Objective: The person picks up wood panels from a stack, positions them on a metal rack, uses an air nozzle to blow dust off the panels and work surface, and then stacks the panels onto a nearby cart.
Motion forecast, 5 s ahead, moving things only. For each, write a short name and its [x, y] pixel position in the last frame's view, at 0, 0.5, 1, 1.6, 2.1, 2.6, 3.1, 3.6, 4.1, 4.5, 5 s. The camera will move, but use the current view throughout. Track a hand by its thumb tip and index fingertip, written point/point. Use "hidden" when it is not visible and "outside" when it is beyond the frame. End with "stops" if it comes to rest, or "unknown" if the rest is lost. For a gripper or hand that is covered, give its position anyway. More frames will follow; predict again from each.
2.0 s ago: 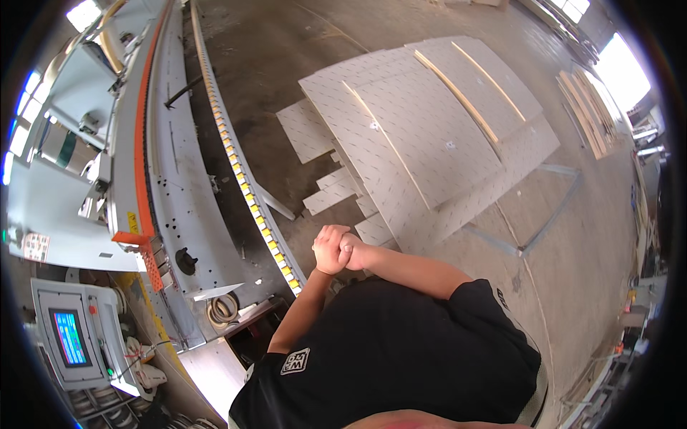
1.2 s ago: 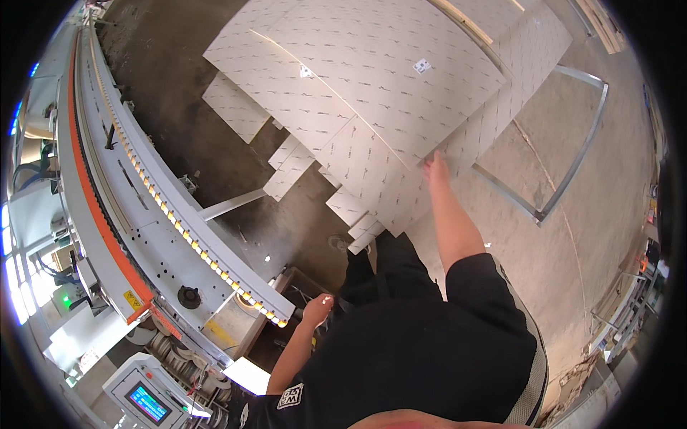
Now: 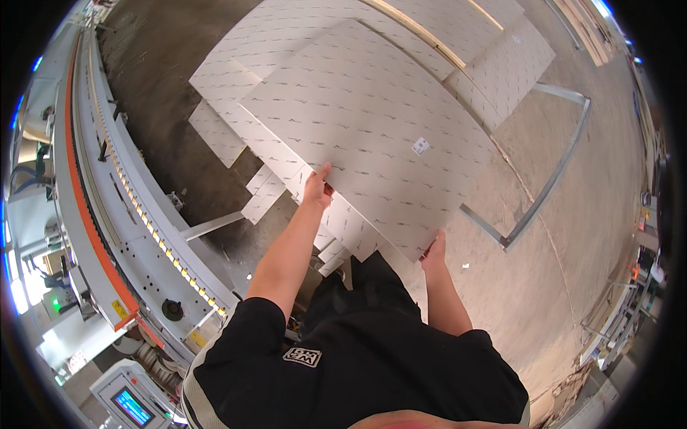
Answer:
wide beige wood panel: [370, 131] [271, 218] [185, 337] [192, 362] [187, 362] [191, 356] [193, 359] [198, 354] [216, 324] [216, 316] [205, 330]
air blow gun with long nozzle: hidden hidden [175, 384] [175, 384] [175, 384] [175, 384] [175, 384] [175, 384] [175, 384] [176, 385] [177, 407]
left hand: [328, 164]/[327, 163] [310, 246]/[309, 233] [275, 341]/[272, 323] [265, 360]/[261, 347] [269, 355]/[282, 361] [226, 342]/[235, 344] [228, 344]/[236, 345] [223, 345]/[231, 345] [183, 384]/[184, 387] [179, 379]/[182, 380] [176, 401]/[177, 401]
right hand: [439, 226]/[424, 224] [443, 248]/[431, 245] [380, 254]/[374, 249] [301, 277]/[302, 275] [294, 279]/[308, 274] [293, 279]/[304, 270] [287, 287]/[300, 278] [291, 278]/[303, 267] [294, 277]/[307, 268] [303, 275]/[314, 266] [292, 285]/[306, 273]

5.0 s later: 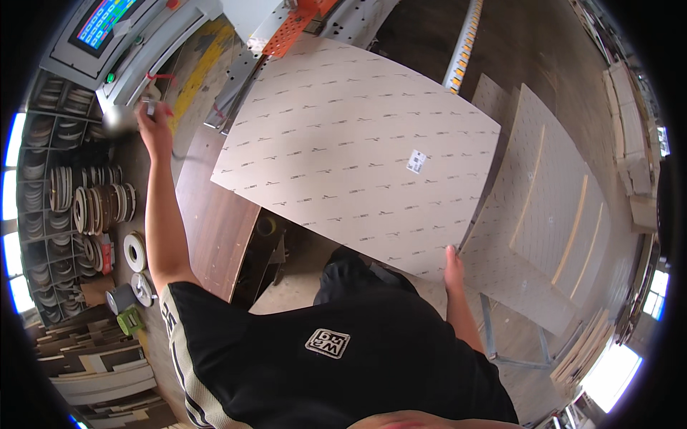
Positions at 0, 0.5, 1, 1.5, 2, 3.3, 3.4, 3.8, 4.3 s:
wide beige wood panel: [360, 150] [371, 156] [368, 159] [369, 157] [370, 161] [362, 144] stops
air blow gun with long nozzle: [148, 107] [357, 216] [234, 269] [226, 282] [332, 287] [224, 183] [191, 155] [140, 69] [140, 50]
left hand: [160, 103]/[156, 104] [350, 223]/[337, 212] [238, 274]/[229, 272] [233, 284]/[222, 282] [327, 296]/[315, 288] [237, 187]/[232, 192] [204, 156]/[202, 164] [151, 68]/[147, 76] [150, 51]/[144, 59]
right hand: [450, 248]/[446, 248] [443, 242]/[438, 247] [443, 238]/[436, 240] [447, 236]/[439, 236] [446, 237]/[439, 237] [457, 232]/[443, 231] [458, 231]/[445, 231] [460, 235]/[451, 236] [461, 239]/[449, 238]

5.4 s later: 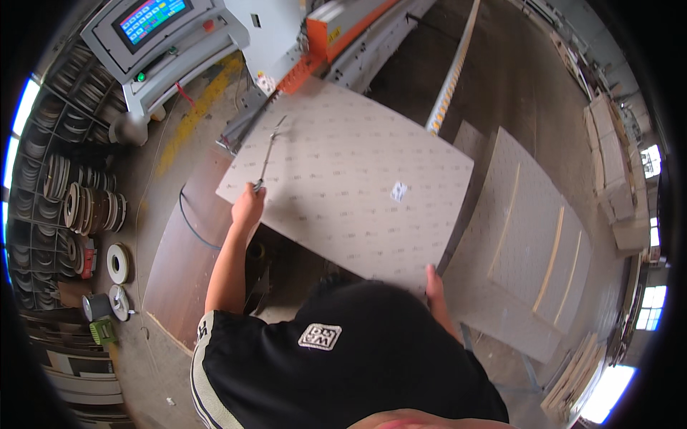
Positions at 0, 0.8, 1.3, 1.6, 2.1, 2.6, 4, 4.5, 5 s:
wide beige wood panel: [352, 180] [355, 184] [356, 180] [352, 180] [346, 177] [365, 165] [401, 79] stops
air blow gun with long nozzle: [260, 182] [257, 281] [351, 245] [309, 234] [300, 231] [331, 220] [200, 207] [147, 137] [198, 132]
left hand: [263, 189]/[254, 190] [254, 266]/[253, 275] [329, 235]/[325, 236] [306, 234]/[306, 238] [303, 241]/[299, 232] [301, 222]/[300, 216] [209, 196]/[210, 190] [162, 129]/[160, 130] [212, 135]/[206, 134]
right hand: [430, 266]/[425, 268] [427, 262]/[415, 260] [423, 260]/[415, 261] [426, 259]/[414, 259] [414, 253]/[411, 250] [415, 239]/[412, 241] [411, 271]/[406, 274] [393, 283]/[392, 285] [390, 318]/[386, 320]

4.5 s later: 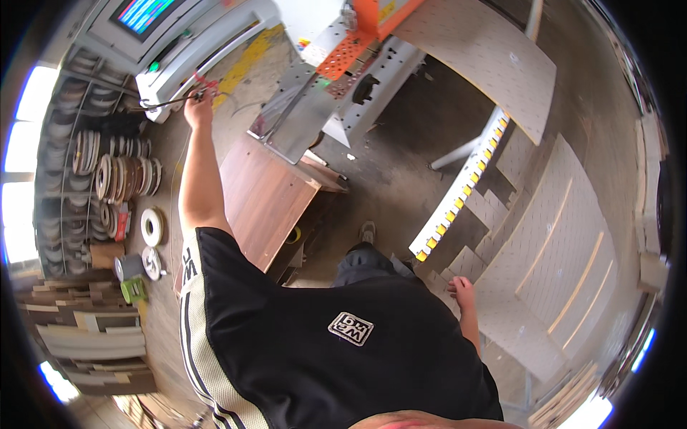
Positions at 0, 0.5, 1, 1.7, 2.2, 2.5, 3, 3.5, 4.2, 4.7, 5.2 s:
wide beige wood panel: [560, 257] [560, 257] [560, 257] [561, 271] [561, 266] [558, 264] [546, 290] [539, 278] [454, 202] [418, 180] [413, 178]
air blow gun with long nozzle: [193, 97] [261, 86] stops
left hand: [207, 89]/[205, 91] [274, 98]/[265, 97] [487, 260]/[487, 257] [520, 295]/[516, 280] [525, 273]/[518, 273] [525, 276]/[519, 279] [515, 275]/[512, 277] [503, 289]/[502, 284] [417, 274]/[421, 268] [369, 232]/[372, 231] [364, 229]/[365, 227]
right hand: [454, 277]/[451, 279] [442, 313]/[438, 313] [484, 304]/[478, 303] [527, 300]/[517, 298] [528, 299]/[523, 297] [529, 296]/[521, 290] [507, 351]/[499, 344] [497, 359]/[494, 349] [504, 301]/[496, 293] [473, 268]/[468, 270] [470, 266]/[466, 265]

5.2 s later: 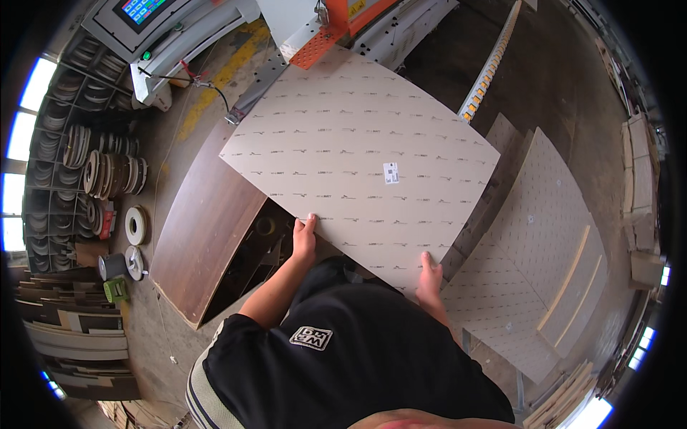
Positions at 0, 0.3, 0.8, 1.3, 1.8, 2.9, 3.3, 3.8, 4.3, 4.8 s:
wide beige wood panel: [363, 163] [368, 155] [382, 132] [499, 49] [499, 49] [499, 49] [499, 49] hidden hidden hidden
long beige wood panel: [492, 308] [492, 308] [492, 308] [492, 308] [489, 309] [487, 294] [478, 281] [441, 250] [392, 195] [374, 175]
left hand: [311, 214]/[314, 212] [318, 206]/[321, 206] [325, 208]/[325, 201] [422, 286]/[418, 288] [435, 280]/[428, 278] [417, 210]/[404, 207] [417, 200]/[407, 213] [318, 176]/[310, 183] [277, 143]/[266, 129] [308, 170]/[301, 154]
right hand: [426, 253]/[424, 253] [431, 246]/[429, 244] [447, 232]/[440, 224] [421, 329]/[414, 331] [415, 359]/[407, 360] [470, 334]/[464, 338] [474, 338]/[462, 336] [486, 319]/[479, 316] [460, 285]/[456, 284] [449, 269]/[450, 265]

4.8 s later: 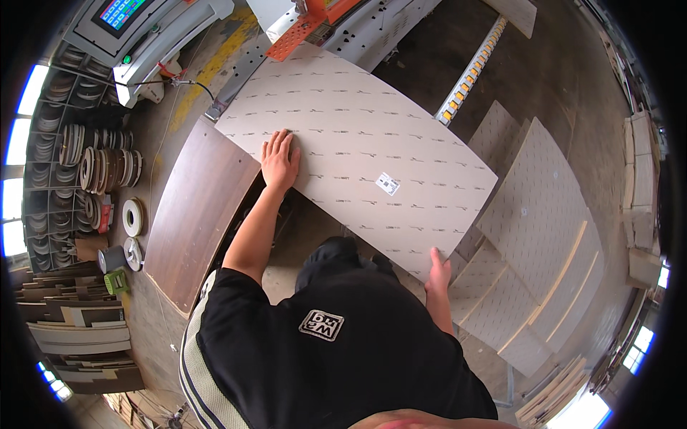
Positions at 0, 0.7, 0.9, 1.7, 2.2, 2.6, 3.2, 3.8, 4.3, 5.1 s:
long beige wood panel: [360, 156] [381, 121] [403, 108] [506, 103] [506, 103] [506, 103] [506, 103] hidden hidden hidden
long beige wood panel: [534, 236] [534, 236] [534, 236] [534, 236] [527, 244] [522, 265] [490, 253] [433, 217] [379, 166] [379, 125]
left hand: [297, 150]/[290, 134] [323, 114]/[315, 100] [332, 95]/[329, 84] [451, 212]/[449, 212] [473, 203]/[467, 194] [442, 236]/[440, 230] [407, 192]/[400, 206] [293, 157]/[288, 168] [279, 134]/[269, 119] [317, 123]/[310, 108]
right hand: [435, 249]/[437, 246] [461, 211]/[462, 215] [470, 193]/[469, 194] [390, 330]/[382, 336] [393, 345]/[386, 337] [412, 323]/[402, 320] [471, 287]/[465, 283] [477, 295]/[471, 290] [447, 265]/[437, 261] [446, 236]/[440, 239]

